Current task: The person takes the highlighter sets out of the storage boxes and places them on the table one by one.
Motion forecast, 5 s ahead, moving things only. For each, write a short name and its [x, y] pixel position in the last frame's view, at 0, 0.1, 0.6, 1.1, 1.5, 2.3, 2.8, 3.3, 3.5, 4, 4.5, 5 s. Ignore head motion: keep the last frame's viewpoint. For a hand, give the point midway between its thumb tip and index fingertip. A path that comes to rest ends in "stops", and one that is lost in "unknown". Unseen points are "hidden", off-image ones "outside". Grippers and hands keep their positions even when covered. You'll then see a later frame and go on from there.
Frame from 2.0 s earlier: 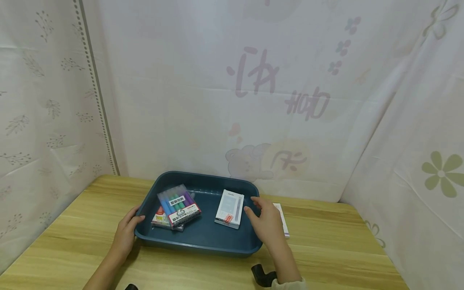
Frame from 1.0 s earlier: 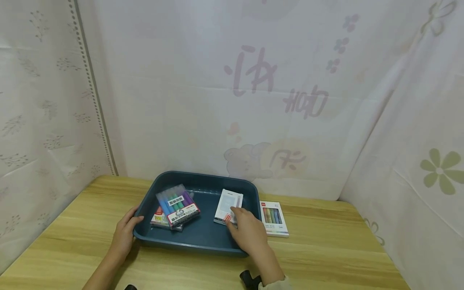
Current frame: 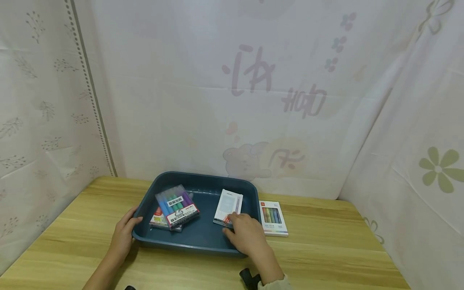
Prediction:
white highlighter box with red sticker: [228, 208] [228, 208] [228, 214] [226, 217] [225, 218] [225, 218] [222, 217] [221, 219] [220, 220] [220, 225] [219, 224] [220, 228]
right hand: [234, 226] [234, 226] [234, 234] [233, 237] [234, 220] [234, 215] [230, 218] [230, 218] [230, 220] [231, 219] [230, 219] [229, 225]

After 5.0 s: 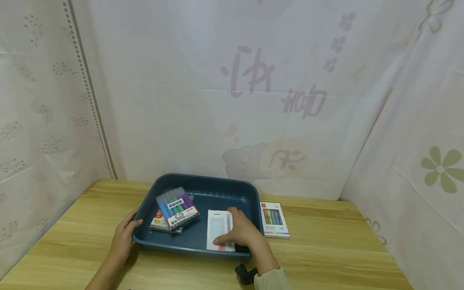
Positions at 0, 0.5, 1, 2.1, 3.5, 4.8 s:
white highlighter box with red sticker: [220, 230] [219, 232] [218, 230] [215, 230] [211, 228] [214, 219]
right hand: [230, 227] [230, 227] [230, 227] [226, 223] [224, 220] [230, 207]

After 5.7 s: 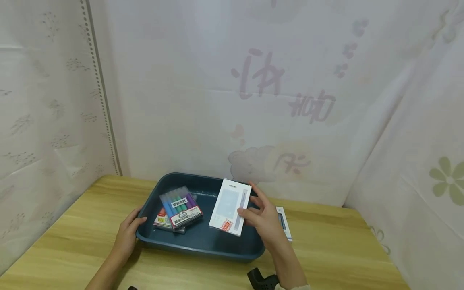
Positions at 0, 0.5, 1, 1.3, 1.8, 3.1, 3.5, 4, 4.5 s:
white highlighter box with red sticker: [231, 207] [241, 203] [264, 207] [281, 205] [296, 205] [313, 209] [310, 212] [308, 215] [305, 221]
right hand: [253, 196] [264, 191] [288, 195] [304, 194] [319, 194] [332, 196] [329, 199] [327, 206] [323, 211]

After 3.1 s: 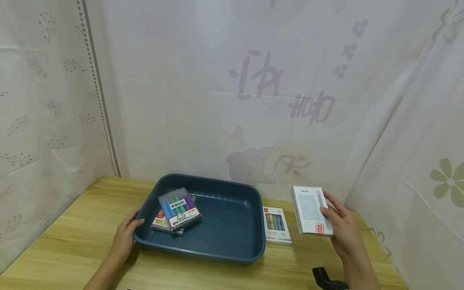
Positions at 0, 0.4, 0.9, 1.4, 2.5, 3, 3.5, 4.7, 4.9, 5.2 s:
white highlighter box with red sticker: [312, 211] [310, 213] [307, 217] [305, 222] [302, 225] stops
right hand: [332, 197] [329, 201] [327, 207] [323, 213] [321, 217] [318, 217] [317, 218] [313, 219] stops

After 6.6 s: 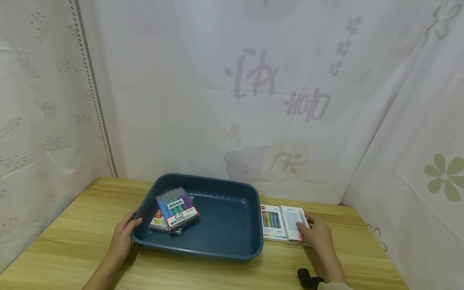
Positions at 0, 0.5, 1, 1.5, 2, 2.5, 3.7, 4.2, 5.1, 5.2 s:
right hand: [310, 219] [311, 216] [306, 211] [291, 207] [269, 200] [243, 197] [208, 197] [203, 198] [194, 201] [194, 201]

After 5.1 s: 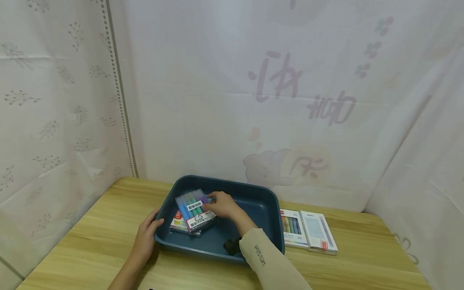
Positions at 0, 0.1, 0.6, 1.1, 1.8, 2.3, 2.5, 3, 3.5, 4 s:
clear pack of blue, green and purple highlighters: [196, 209] [196, 209] [196, 209] [197, 210] [199, 205] [202, 200] [204, 197] [217, 192] [239, 192] [265, 195]
right hand: [213, 203] [213, 203] [213, 205] [212, 205] [214, 199] [219, 190] [221, 187] [236, 183] [260, 185] [288, 189]

